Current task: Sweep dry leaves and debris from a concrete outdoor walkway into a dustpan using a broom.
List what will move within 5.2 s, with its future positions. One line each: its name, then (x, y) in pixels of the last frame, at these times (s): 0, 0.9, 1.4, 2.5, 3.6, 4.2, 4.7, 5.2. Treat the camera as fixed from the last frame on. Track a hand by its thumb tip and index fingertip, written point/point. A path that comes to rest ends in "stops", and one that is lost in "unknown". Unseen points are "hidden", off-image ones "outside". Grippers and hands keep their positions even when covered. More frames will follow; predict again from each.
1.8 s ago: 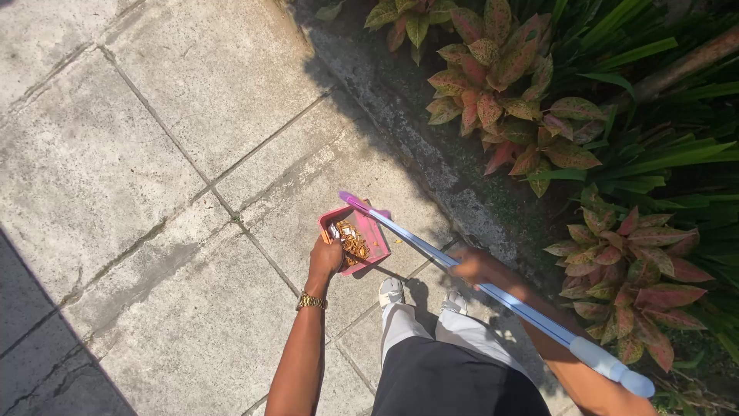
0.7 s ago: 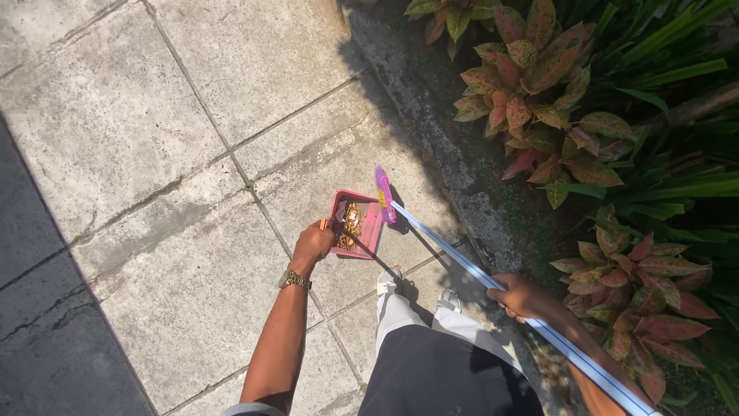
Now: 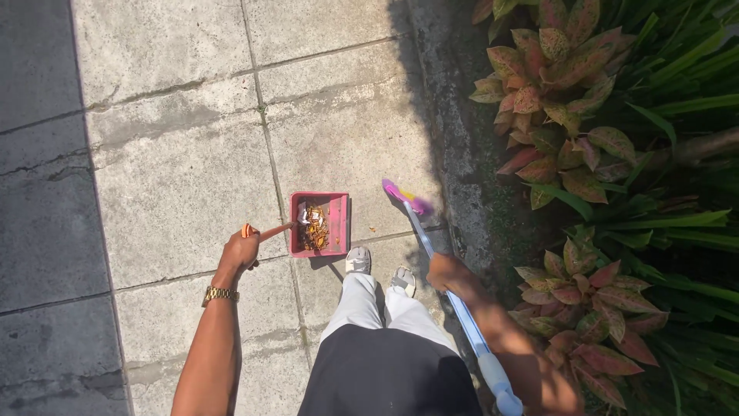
broom with blue handle and purple head: (430, 250) (426, 206) (442, 121) outside outside outside outside outside
pink dustpan with orange handle: (319, 224) (303, 225) (347, 122) outside outside outside outside outside
left hand: (257, 233)/(260, 239) (227, 237)/(236, 247) (273, 142)/(282, 150) outside outside outside outside outside
right hand: (437, 277)/(438, 274) (439, 236)/(442, 234) (453, 142)/(461, 131) outside outside outside outside outside

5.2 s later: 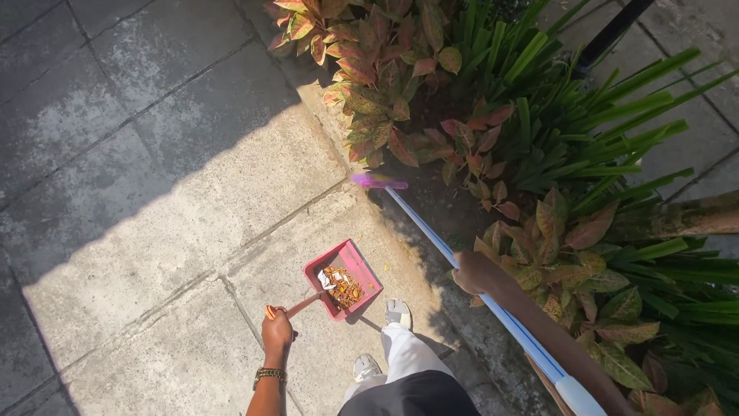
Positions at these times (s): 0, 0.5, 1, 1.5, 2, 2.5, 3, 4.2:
broom with blue handle and purple head: (443, 248) (456, 233) (462, 254) (431, 284) (381, 241) (395, 265) (394, 324) (392, 357)
pink dustpan with orange handle: (343, 278) (341, 275) (344, 279) (337, 282) (333, 276) (329, 280) (311, 290) (280, 295)
left hand: (281, 308)/(287, 311) (278, 305)/(285, 307) (285, 296)/(293, 299) (296, 296)/(303, 301) (290, 304)/(295, 309) (287, 302)/(295, 305) (255, 300)/(263, 307) (258, 302)/(264, 306)
right hand: (454, 272)/(456, 254) (470, 255)/(472, 242) (479, 274)/(478, 257) (452, 306)/(452, 291) (393, 252)/(397, 249) (405, 279)/(404, 265) (408, 351)/(408, 337) (404, 407)/(404, 406)

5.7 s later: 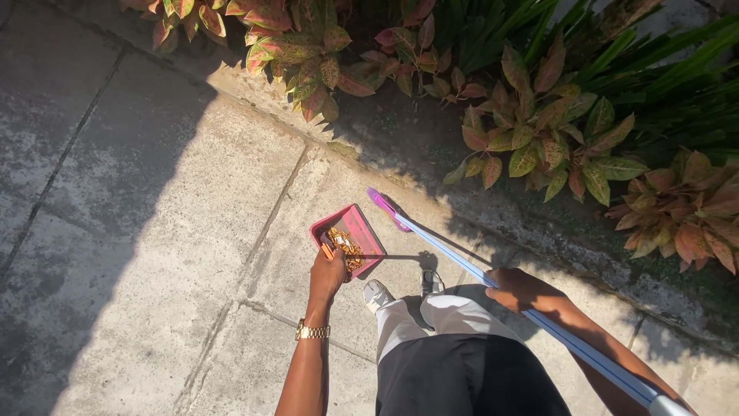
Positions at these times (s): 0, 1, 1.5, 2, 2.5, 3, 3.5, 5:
broom with blue handle and purple head: (465, 265) (532, 210) (541, 209) (555, 213) (522, 233) (521, 236) (471, 208) (477, 261)
pink dustpan with orange handle: (349, 242) (417, 219) (421, 215) (420, 215) (412, 219) (403, 219) (396, 221) (390, 179)
left hand: (340, 250)/(341, 254) (397, 213)/(390, 215) (396, 218)/(395, 224) (399, 208)/(393, 214) (392, 216)/(385, 218) (391, 217)/(383, 219) (367, 211)/(369, 221) (377, 156)/(367, 160)
right hand: (489, 292)/(492, 291) (551, 241)/(550, 233) (570, 239)/(567, 233) (588, 244)/(583, 231) (554, 265)/(546, 249) (541, 257)/(543, 251) (490, 238)/(485, 228) (487, 289)/(486, 292)

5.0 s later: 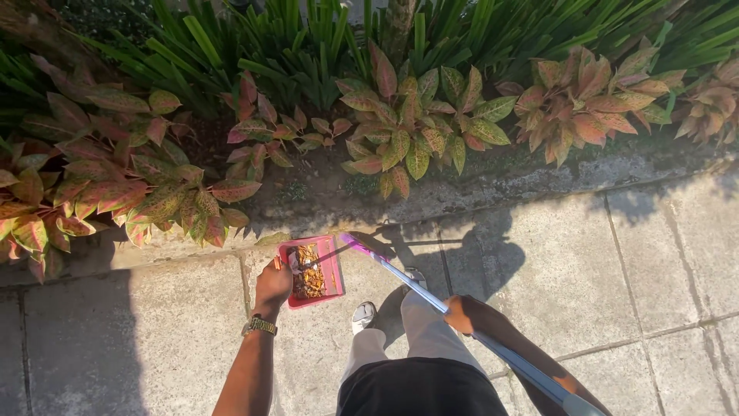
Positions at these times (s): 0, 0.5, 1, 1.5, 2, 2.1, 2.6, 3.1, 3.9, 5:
broom with blue handle and purple head: (425, 295) (405, 291) (411, 310) (367, 303) (419, 311) (446, 309) (473, 322) (427, 383) (666, 402) outside
pink dustpan with orange handle: (312, 270) (305, 273) (294, 278) (274, 278) (278, 282) (281, 287) (317, 341) (325, 364) (620, 306) outside
left hand: (285, 263)/(282, 268) (302, 263)/(298, 271) (232, 288)/(234, 294) (256, 276)/(256, 279) (227, 301)/(231, 305) (224, 313)/(228, 317) (252, 385)/(257, 383) (247, 393)/(253, 402) (512, 311)/(516, 307) outside
right hand: (447, 318)/(449, 317) (408, 322)/(411, 316) (433, 331)/(440, 336) (372, 317)/(381, 319) (451, 336)/(453, 340) (477, 333)/(480, 339) (481, 354)/(483, 353) (449, 405)/(449, 402) outside outside

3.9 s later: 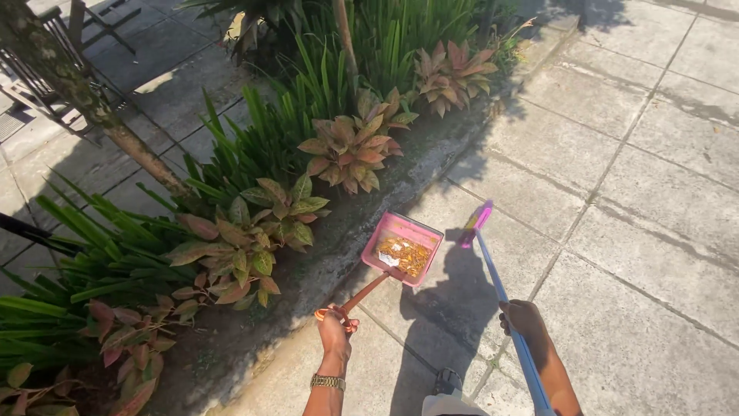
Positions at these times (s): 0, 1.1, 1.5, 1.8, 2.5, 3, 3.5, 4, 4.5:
broom with blue handle and purple head: (498, 284) (632, 177) (664, 156) (677, 146) (705, 97) outside outside outside (725, 23)
pink dustpan with orange handle: (402, 248) (551, 136) (584, 131) (633, 91) (666, 46) (699, 57) (713, 55) (724, 38) outside
left hand: (336, 313)/(340, 307) (487, 133)/(486, 133) (527, 111)/(526, 112) (562, 69)/(560, 72) (633, 25)/(632, 28) (670, 32)/(666, 37) (695, 28)/(689, 35) (692, 2)/(690, 6) outside
right hand: (502, 304)/(498, 313) (629, 187)/(618, 199) (661, 163)/(645, 175) (675, 148)/(662, 156) (702, 100)/(689, 109) outside outside outside (721, 21)/(718, 27)

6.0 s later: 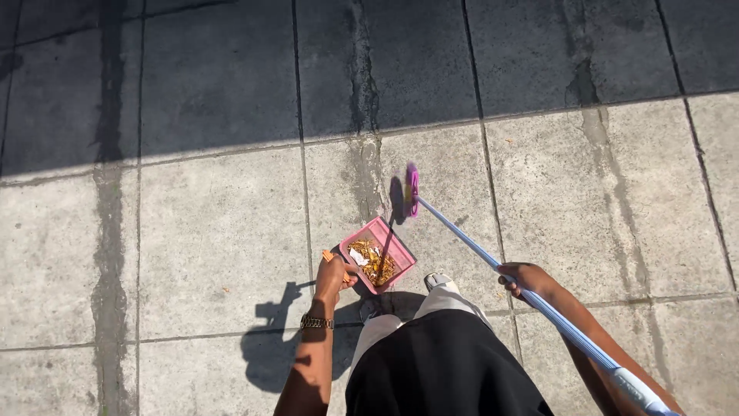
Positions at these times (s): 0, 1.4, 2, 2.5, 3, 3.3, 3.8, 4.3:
broom with blue handle and purple head: (483, 254) (585, 184) (531, 168) (548, 137) (502, 175) (504, 210) (486, 261) outside
pink dustpan with orange handle: (376, 255) (481, 127) (462, 113) (444, 101) (438, 101) (444, 106) (469, 124) (553, 210)
left hand: (338, 260)/(342, 259) (441, 108)/(437, 125) (447, 109)/(440, 128) (423, 99)/(418, 117) (423, 100)/(422, 112) (429, 100)/(428, 110) (459, 123)/(458, 137) (556, 149)/(533, 158)
right hand: (499, 271)/(493, 273) (583, 211)/(586, 210) (541, 195)/(536, 198) (531, 149)/(536, 155) (510, 198)/(512, 206) (485, 226)/(488, 239) (467, 271)/(463, 279) outside

